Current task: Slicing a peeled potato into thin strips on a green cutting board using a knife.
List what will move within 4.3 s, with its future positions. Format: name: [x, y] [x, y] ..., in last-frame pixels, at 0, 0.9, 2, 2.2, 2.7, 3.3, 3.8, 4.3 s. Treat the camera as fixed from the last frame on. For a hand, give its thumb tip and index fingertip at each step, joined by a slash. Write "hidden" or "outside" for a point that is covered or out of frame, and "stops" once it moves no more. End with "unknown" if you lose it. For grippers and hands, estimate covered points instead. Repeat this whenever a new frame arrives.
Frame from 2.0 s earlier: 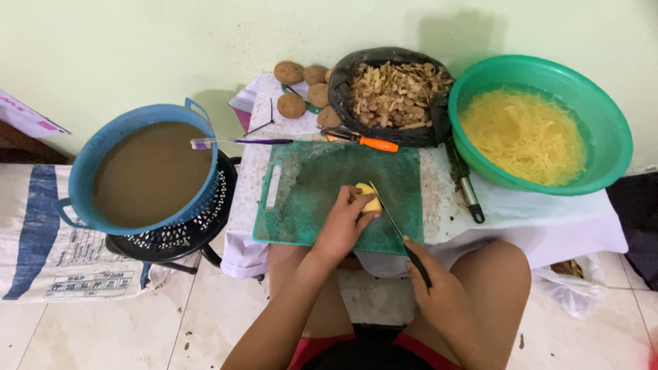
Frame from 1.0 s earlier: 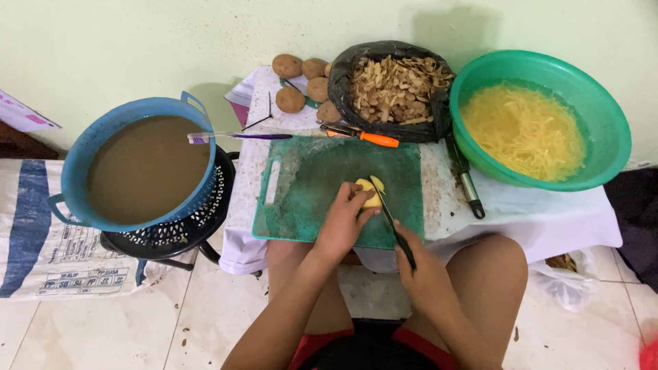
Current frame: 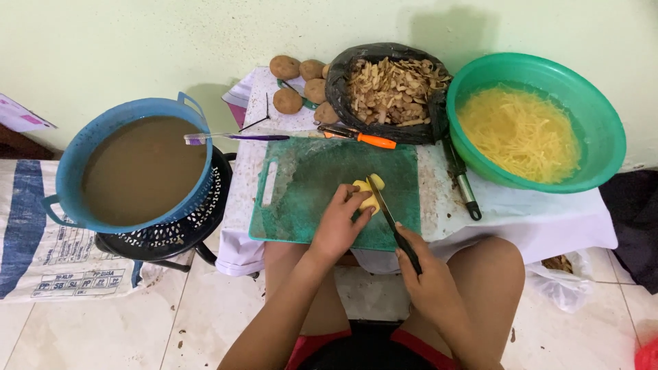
black-handled kitchen knife: [394, 225] [402, 230] [397, 227] [396, 225] [388, 222] [397, 222] [395, 227] [381, 208]
right hand: [399, 259]/[399, 229] [410, 266]/[411, 237] [405, 259]/[404, 231] [404, 259]/[403, 232] [395, 255]/[394, 223] [404, 253]/[403, 224] [401, 259]/[400, 229] [388, 231]/[385, 209]

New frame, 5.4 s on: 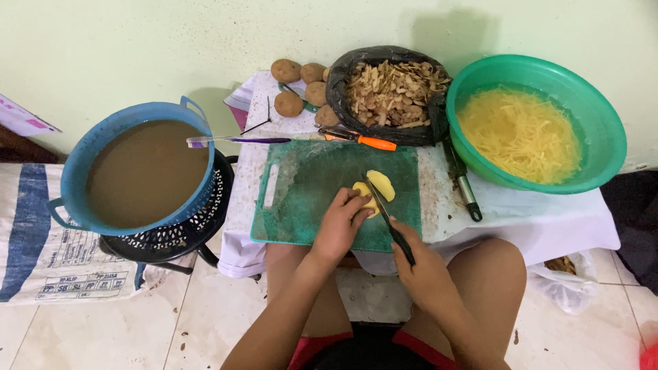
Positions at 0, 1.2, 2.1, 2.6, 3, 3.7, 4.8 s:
black-handled kitchen knife: [389, 221] [391, 225] [382, 213] [401, 246] [396, 220] [394, 225] [399, 241]
right hand: [395, 251]/[393, 223] [396, 256]/[396, 227] [390, 235]/[385, 211] [411, 279]/[409, 247] [403, 253]/[403, 222] [400, 256]/[400, 227] [410, 275]/[407, 247]

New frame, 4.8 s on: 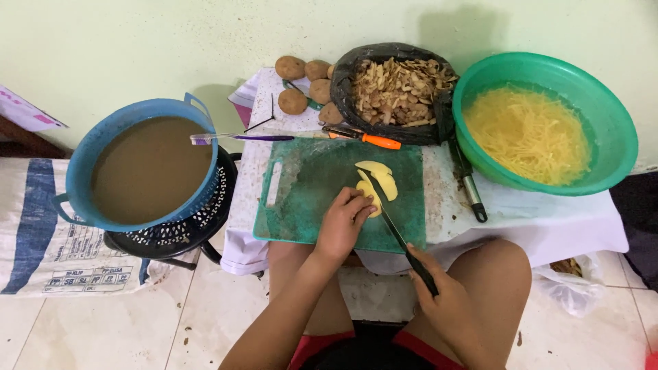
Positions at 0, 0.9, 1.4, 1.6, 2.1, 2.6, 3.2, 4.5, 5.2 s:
black-handled kitchen knife: [403, 244] [397, 226] [397, 228] [394, 223] [392, 230] [407, 232] [397, 231] [412, 234] [394, 230]
right hand: [414, 278]/[411, 249] [403, 262]/[404, 231] [404, 261]/[404, 233] [398, 256]/[401, 228] [399, 263]/[398, 232] [412, 262]/[413, 233] [402, 263]/[404, 234] [417, 265]/[419, 235] [400, 263]/[399, 231]

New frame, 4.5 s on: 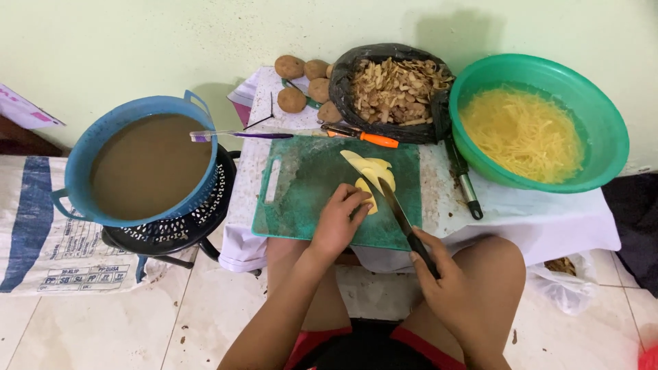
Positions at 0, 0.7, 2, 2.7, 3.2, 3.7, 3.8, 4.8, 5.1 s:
black-handled kitchen knife: [408, 230] [390, 227] [393, 224] [381, 212] [396, 245] [405, 225] [399, 226] [376, 208] [387, 226]
right hand: [413, 261]/[415, 231] [397, 259]/[395, 228] [400, 255]/[400, 225] [389, 232]/[385, 211] [406, 279]/[404, 247] [410, 258]/[412, 228] [405, 257]/[405, 228] [386, 230]/[379, 208] [395, 261]/[396, 230]

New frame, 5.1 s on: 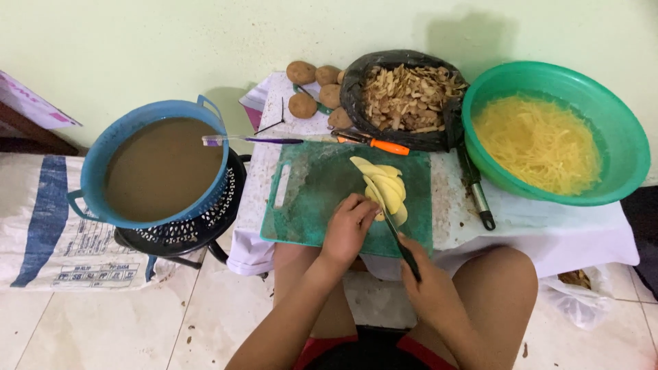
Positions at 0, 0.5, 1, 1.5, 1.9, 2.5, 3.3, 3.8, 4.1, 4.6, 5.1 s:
black-handled kitchen knife: [396, 232] [414, 242] [419, 235] [404, 236] [402, 234] [396, 228] [403, 229] [403, 231] [392, 216] [413, 254] [403, 233]
left hand: [376, 213]/[377, 206] [366, 209]/[378, 187] [371, 208]/[360, 193] [374, 209]/[369, 192] [375, 209]/[372, 196] stops
right hand: [404, 269]/[405, 237] [427, 277]/[427, 247] [426, 267]/[427, 237] [411, 267]/[409, 238] [406, 261]/[405, 236] [401, 260]/[402, 232] [410, 257]/[410, 232] [410, 261]/[409, 233] [399, 235]/[395, 211] [422, 286]/[423, 256] [408, 262]/[407, 232]

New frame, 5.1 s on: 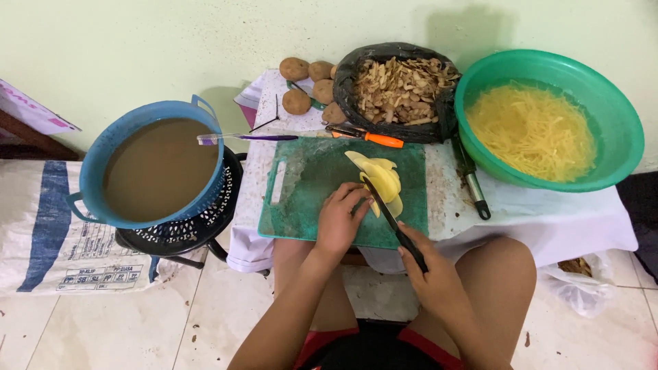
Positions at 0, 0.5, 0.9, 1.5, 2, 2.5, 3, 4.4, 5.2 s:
black-handled kitchen knife: [396, 227] [389, 219] [395, 236] [395, 226] [391, 227] [382, 217] [386, 225] [414, 218] [430, 210]
peeled potato: [371, 201] [371, 201] [369, 200] [370, 202] [369, 202] [370, 204] [374, 211] [356, 196] [381, 194]
left hand: [370, 204]/[368, 194] [370, 204]/[368, 195] [367, 203]/[366, 195] [369, 204]/[367, 195] [367, 203]/[367, 194] [365, 203]/[366, 194] [368, 201]/[372, 203] [352, 200]/[346, 184] [378, 192]/[381, 164]
right hand: [401, 255]/[400, 226] [394, 246]/[395, 219] [402, 265]/[402, 236] [401, 255]/[401, 226] [396, 257]/[398, 230] [387, 246]/[389, 220] [394, 243]/[391, 219] [422, 243]/[420, 217] [442, 240]/[431, 212]

